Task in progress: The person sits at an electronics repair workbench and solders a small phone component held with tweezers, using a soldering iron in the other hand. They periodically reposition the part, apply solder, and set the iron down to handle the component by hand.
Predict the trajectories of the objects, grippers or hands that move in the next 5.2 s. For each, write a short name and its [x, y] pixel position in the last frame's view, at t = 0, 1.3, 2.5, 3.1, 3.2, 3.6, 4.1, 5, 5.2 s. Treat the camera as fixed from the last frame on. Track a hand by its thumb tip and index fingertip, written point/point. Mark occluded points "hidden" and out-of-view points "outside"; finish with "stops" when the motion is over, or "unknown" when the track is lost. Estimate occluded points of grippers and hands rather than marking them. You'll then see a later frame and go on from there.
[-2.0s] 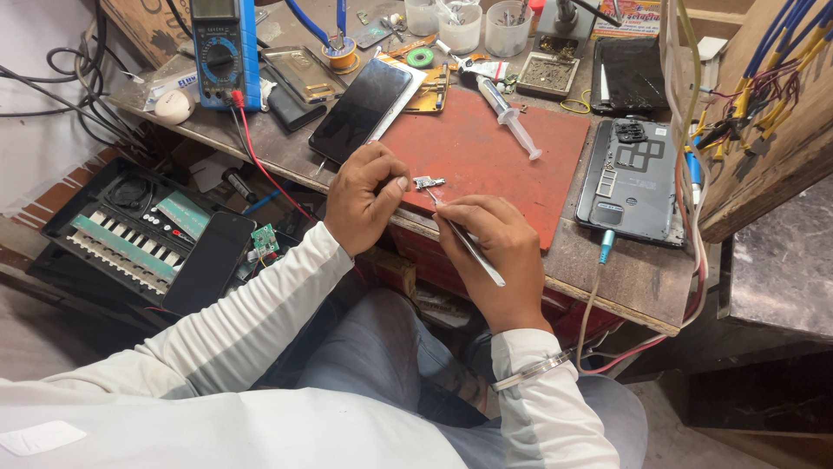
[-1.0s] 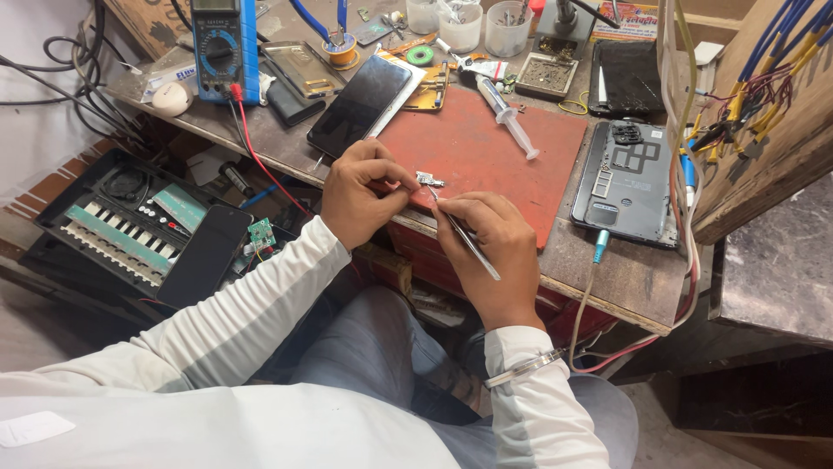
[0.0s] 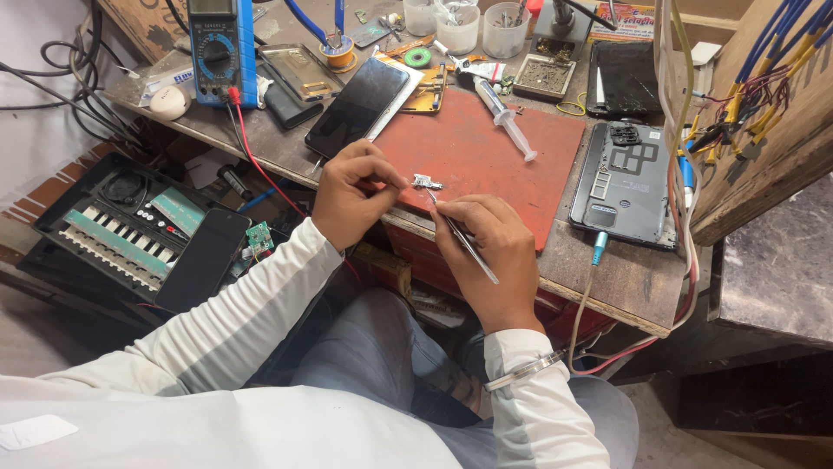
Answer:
metal tweezers: [465, 242] [483, 259] [482, 221] [478, 227] [477, 228] [477, 231] [481, 234] [484, 226] [483, 225]
left hand: [401, 186]/[401, 186] [399, 187]/[398, 182] [403, 190]/[398, 165] [309, 155]/[362, 126] [314, 161]/[357, 137] [385, 182]/[381, 172] [391, 186]/[391, 184] stops
right hand: [436, 216]/[444, 207] [428, 232]/[434, 224] [456, 199]/[456, 193] [456, 203]/[456, 196] [455, 202]/[455, 196] [455, 203]/[457, 196] [460, 201]/[460, 191] [465, 195]/[468, 186] [466, 194]/[469, 187]

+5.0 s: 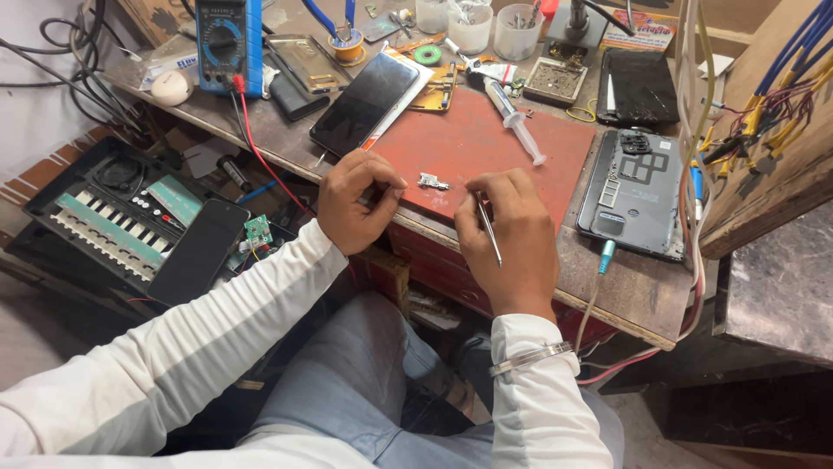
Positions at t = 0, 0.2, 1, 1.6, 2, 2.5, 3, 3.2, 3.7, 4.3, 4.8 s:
metal tweezers: [488, 229] [487, 228] [486, 225] [481, 222] [480, 224] [475, 223] [476, 225] [475, 222] [471, 228] stops
flux syringe: [513, 119] [513, 119] [513, 119] [513, 119] [513, 119] [513, 119] [516, 112] [536, 103] [543, 103] stops
left hand: [396, 186]/[396, 182] [398, 185]/[398, 182] [400, 188]/[400, 183] [396, 188]/[397, 182] [395, 188]/[395, 175] [471, 73]/[474, 57] [496, 63]/[530, 32] [496, 60]/[527, 28] [477, 47]/[507, 13] [518, 57]/[535, 50] [510, 68]/[516, 56]

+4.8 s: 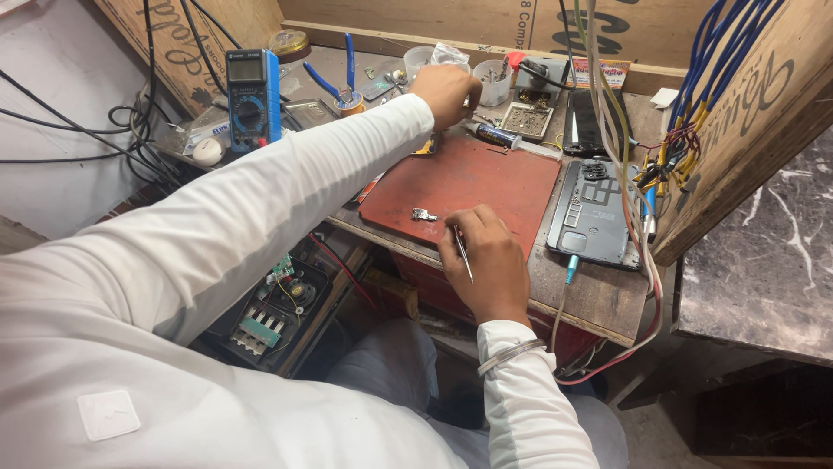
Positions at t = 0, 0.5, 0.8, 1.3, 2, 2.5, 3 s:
metal tweezers: [463, 253] [470, 245] [467, 241] [467, 244] [475, 233] [476, 223] [475, 226]
small silver circuit board: [424, 215] [424, 215] [424, 215] [424, 215] [424, 215] [426, 212] [436, 197]
narrow green circuit board: hidden [433, 130] [435, 162] [435, 174] [429, 181] stops
left hand: [488, 113]/[492, 103] [440, 140]/[430, 133] [423, 178]/[414, 174] [423, 175]/[416, 166] [416, 188]/[419, 140] [415, 184]/[413, 129] [416, 182]/[418, 144]
right hand: [447, 230]/[450, 223] [437, 232]/[444, 227] [435, 231]/[444, 227] [436, 232]/[444, 227] [437, 224]/[446, 224] [445, 208]/[454, 210] [444, 212]/[454, 211]

